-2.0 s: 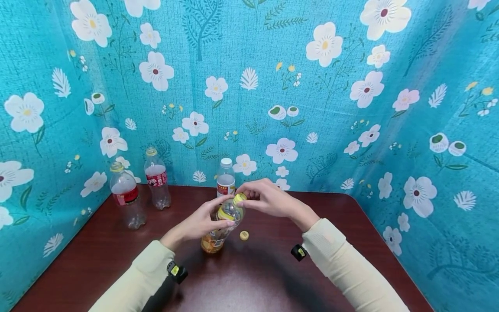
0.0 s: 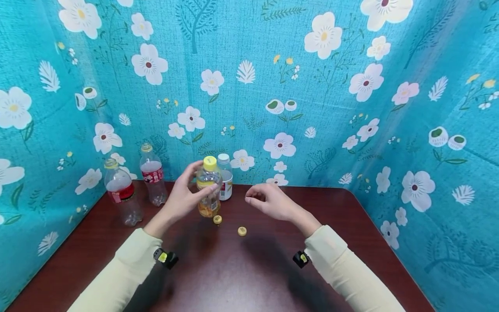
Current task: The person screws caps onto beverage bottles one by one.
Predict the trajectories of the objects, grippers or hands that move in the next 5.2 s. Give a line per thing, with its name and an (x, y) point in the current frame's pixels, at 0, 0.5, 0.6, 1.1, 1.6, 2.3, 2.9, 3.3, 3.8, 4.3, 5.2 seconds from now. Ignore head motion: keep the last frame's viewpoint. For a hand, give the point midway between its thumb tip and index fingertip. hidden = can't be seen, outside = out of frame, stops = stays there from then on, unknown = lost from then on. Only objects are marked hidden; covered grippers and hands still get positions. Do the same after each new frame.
yellow-label iced tea bottle with yellow cap: (208, 188) (204, 172) (203, 172) (202, 176) stops
small clear cola bottle with red label: (154, 176) (154, 176) (154, 176) (154, 176) (154, 176) (154, 176) (154, 176) (153, 176) (156, 176) (163, 178) (172, 184)
yellow bottle cap: (242, 231) (242, 231) (242, 231) (242, 231) (242, 231) (241, 231) (240, 231) (243, 231) (244, 230) (243, 226) (245, 211)
left hand: (215, 174) (207, 158) (206, 158) (205, 161) (201, 160) (166, 153) (154, 151) (154, 155) (156, 156) (167, 159) (178, 166)
right hand: (250, 201) (250, 217) (249, 219) (248, 222) (248, 227) (240, 235) (241, 235) (243, 234) (247, 233) (245, 229) (246, 214)

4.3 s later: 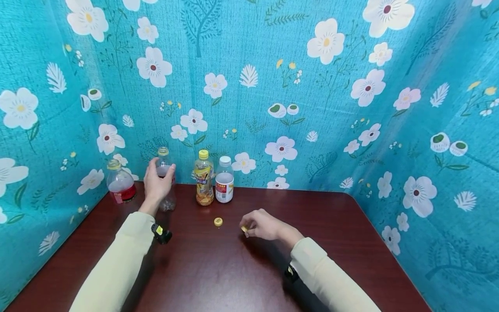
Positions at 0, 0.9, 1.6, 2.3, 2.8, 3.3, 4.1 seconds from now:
small clear cola bottle with red label: (165, 179) (174, 186) (183, 191) (191, 197) (199, 202) (203, 205) (223, 213)
yellow bottle cap: (244, 229) (246, 213) (250, 209) (251, 205) (251, 201) (249, 195) (251, 187)
left hand: (169, 161) (180, 168) (191, 173) (201, 179) (210, 184) (216, 188) (240, 200)
right hand: (246, 232) (247, 217) (253, 213) (252, 210) (251, 203) (250, 198) (253, 190)

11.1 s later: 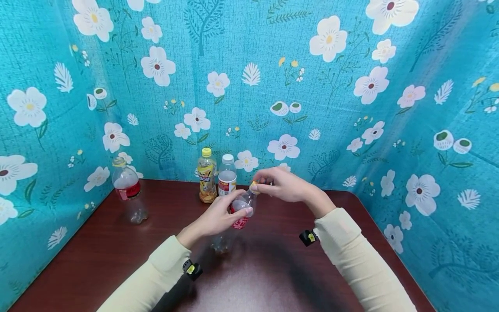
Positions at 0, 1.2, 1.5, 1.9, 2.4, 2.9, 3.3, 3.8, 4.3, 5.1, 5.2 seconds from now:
small clear cola bottle with red label: (237, 217) (236, 217) (235, 217) (235, 218) (238, 219) (237, 218) (237, 219) (239, 218) (235, 217) (202, 186) (201, 185)
yellow bottle cap: (254, 186) (254, 187) (253, 188) (250, 186) (252, 185) (252, 186) (252, 188) (252, 185) (250, 186) (200, 157) (200, 157)
left hand: (253, 201) (252, 201) (252, 202) (250, 201) (254, 199) (252, 200) (251, 202) (255, 199) (251, 200) (207, 169) (206, 169)

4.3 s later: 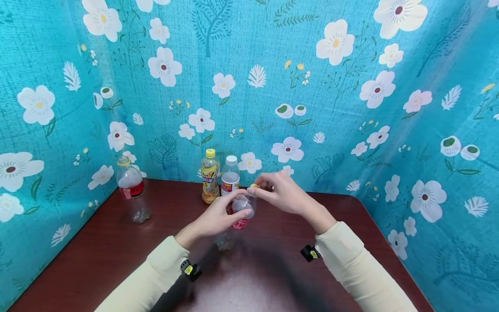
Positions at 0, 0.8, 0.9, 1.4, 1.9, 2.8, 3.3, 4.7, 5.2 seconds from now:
small clear cola bottle with red label: (239, 218) (206, 186) stops
larger clear cola bottle with red label: (133, 191) (133, 191) (133, 191) (133, 191) (133, 191) (133, 191) (135, 187) (172, 191) (179, 195)
yellow bottle cap: (254, 188) (205, 158) stops
yellow bottle cap: hidden (224, 219) (224, 219) (224, 219) (224, 219) (224, 219) (223, 218) (236, 209) (245, 195)
left hand: (255, 202) (211, 170) (210, 170) (209, 171) (201, 170) (130, 168) (136, 170) (179, 176) (188, 178)
right hand: (255, 192) (263, 198) (262, 200) (259, 207) (244, 206) (228, 212) (222, 220) (237, 214) (244, 200)

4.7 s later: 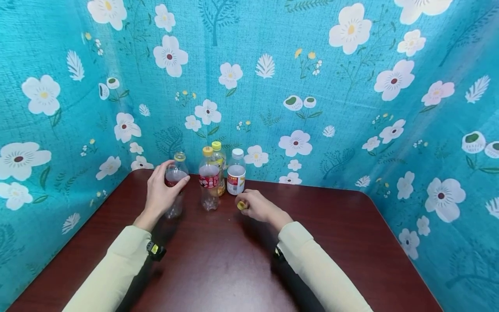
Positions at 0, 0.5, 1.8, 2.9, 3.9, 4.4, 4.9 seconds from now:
larger clear cola bottle with red label: (176, 185) (183, 190) (204, 196) (227, 200) (238, 202) stops
yellow bottle cap: (242, 205) (250, 191) (262, 181) (253, 172) (255, 176) stops
left hand: (185, 169) (193, 172) (217, 181) (244, 189) (257, 190) stops
right hand: (242, 209) (250, 195) (263, 184) (256, 173) (257, 175) (258, 178) (260, 179)

